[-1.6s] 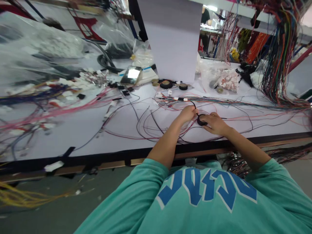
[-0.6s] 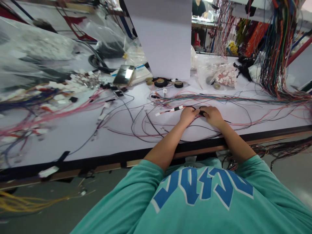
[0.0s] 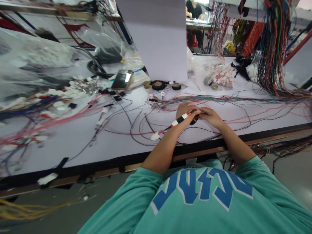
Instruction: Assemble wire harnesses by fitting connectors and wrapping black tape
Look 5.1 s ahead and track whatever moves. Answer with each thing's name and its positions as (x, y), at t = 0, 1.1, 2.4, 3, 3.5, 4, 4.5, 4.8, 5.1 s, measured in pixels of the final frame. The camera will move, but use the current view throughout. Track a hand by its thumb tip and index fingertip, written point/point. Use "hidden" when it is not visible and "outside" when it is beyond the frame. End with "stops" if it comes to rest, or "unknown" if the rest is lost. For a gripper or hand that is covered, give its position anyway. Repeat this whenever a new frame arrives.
black tape roll: (194, 119) (194, 121) hidden hidden hidden (194, 129) hidden hidden hidden
red and black taped wire harness: (197, 110) (195, 108) (199, 114) (201, 114) (202, 115) (195, 111) (195, 116) (194, 111) (196, 114)
left hand: (198, 112)/(199, 114) (196, 107)/(195, 112) (202, 116)/(200, 120) (202, 115)/(203, 118) (203, 116)/(205, 118) (196, 112)/(198, 115) (197, 116)/(195, 118) (196, 110)/(193, 117) (198, 119)/(196, 117)
right hand: (198, 116)/(195, 115) (197, 121)/(193, 104) (204, 115)/(198, 113) (205, 115)/(203, 117) (205, 117)/(204, 120) (191, 128)/(191, 132) (223, 102)/(223, 105) (222, 103)/(224, 97) (224, 101)/(228, 96)

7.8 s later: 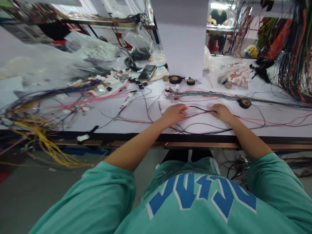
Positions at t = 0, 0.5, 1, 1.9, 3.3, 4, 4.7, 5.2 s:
left hand: (185, 114)/(186, 110) (199, 115)/(198, 116) (201, 118)/(198, 120) (201, 114)/(199, 114) (202, 112)/(201, 112) (165, 114)/(156, 115) (143, 102)/(140, 100) (115, 92)/(115, 95)
right hand: (210, 113)/(208, 113) (210, 111)/(211, 113) (210, 111)/(211, 112) (211, 111)/(210, 114) (211, 112)/(210, 114) (213, 111)/(214, 114) (216, 110)/(216, 112) (217, 109)/(216, 111)

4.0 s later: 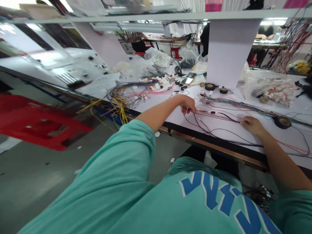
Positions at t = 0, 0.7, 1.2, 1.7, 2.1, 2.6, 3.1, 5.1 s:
red and black taped wire harness: (233, 120) (238, 119) (238, 118) (238, 119) (244, 121) (244, 121) (246, 121) (244, 120)
left hand: (197, 115)/(190, 113) (181, 101)/(179, 100) (166, 90)/(164, 93) unknown
right hand: (240, 123)/(241, 125) (244, 122)/(243, 124) (245, 121)/(244, 124) (243, 121)/(243, 123) (277, 107)/(270, 108) (267, 148)/(263, 146) (271, 148)/(269, 149) (268, 140)/(270, 140)

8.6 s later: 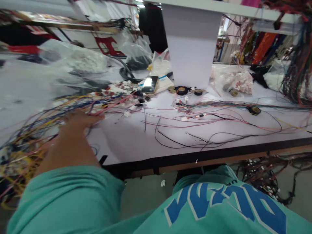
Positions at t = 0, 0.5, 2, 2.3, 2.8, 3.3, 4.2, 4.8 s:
red and black taped wire harness: (228, 119) (228, 119) (230, 117) (229, 118) (230, 118) (232, 120) (228, 117) (236, 127)
yellow wire with white connector: hidden outside hidden (247, 182) (252, 180) (254, 130) (217, 146) (211, 184)

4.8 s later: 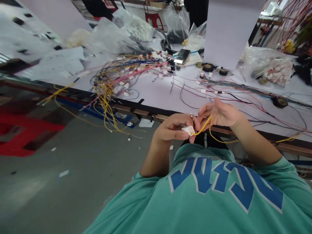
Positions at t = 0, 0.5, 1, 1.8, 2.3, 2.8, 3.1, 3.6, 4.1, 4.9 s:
red and black taped wire harness: (244, 102) (244, 102) (244, 102) (244, 102) (244, 102) (244, 102) (244, 102) (239, 97) (244, 97) (241, 99)
yellow wire with white connector: (211, 127) (213, 135) (219, 136) (218, 143) (207, 137) (209, 137) (223, 136) (214, 124) (222, 133) (207, 130)
left hand: (189, 139)/(189, 138) (194, 147)/(194, 147) (195, 159)/(197, 153) (200, 136)/(200, 129) (206, 136)/(204, 132) (205, 134)/(207, 130) (200, 129)/(202, 122) (196, 99)/(195, 104) (227, 102)/(228, 101) (193, 92)/(197, 92)
right hand: (205, 107)/(197, 118) (204, 130)/(194, 125) (206, 122)/(199, 124) (211, 129)/(209, 136) (208, 131)/(208, 139) (203, 132)/(207, 137) (226, 108)/(222, 110) (237, 103)/(235, 104) stops

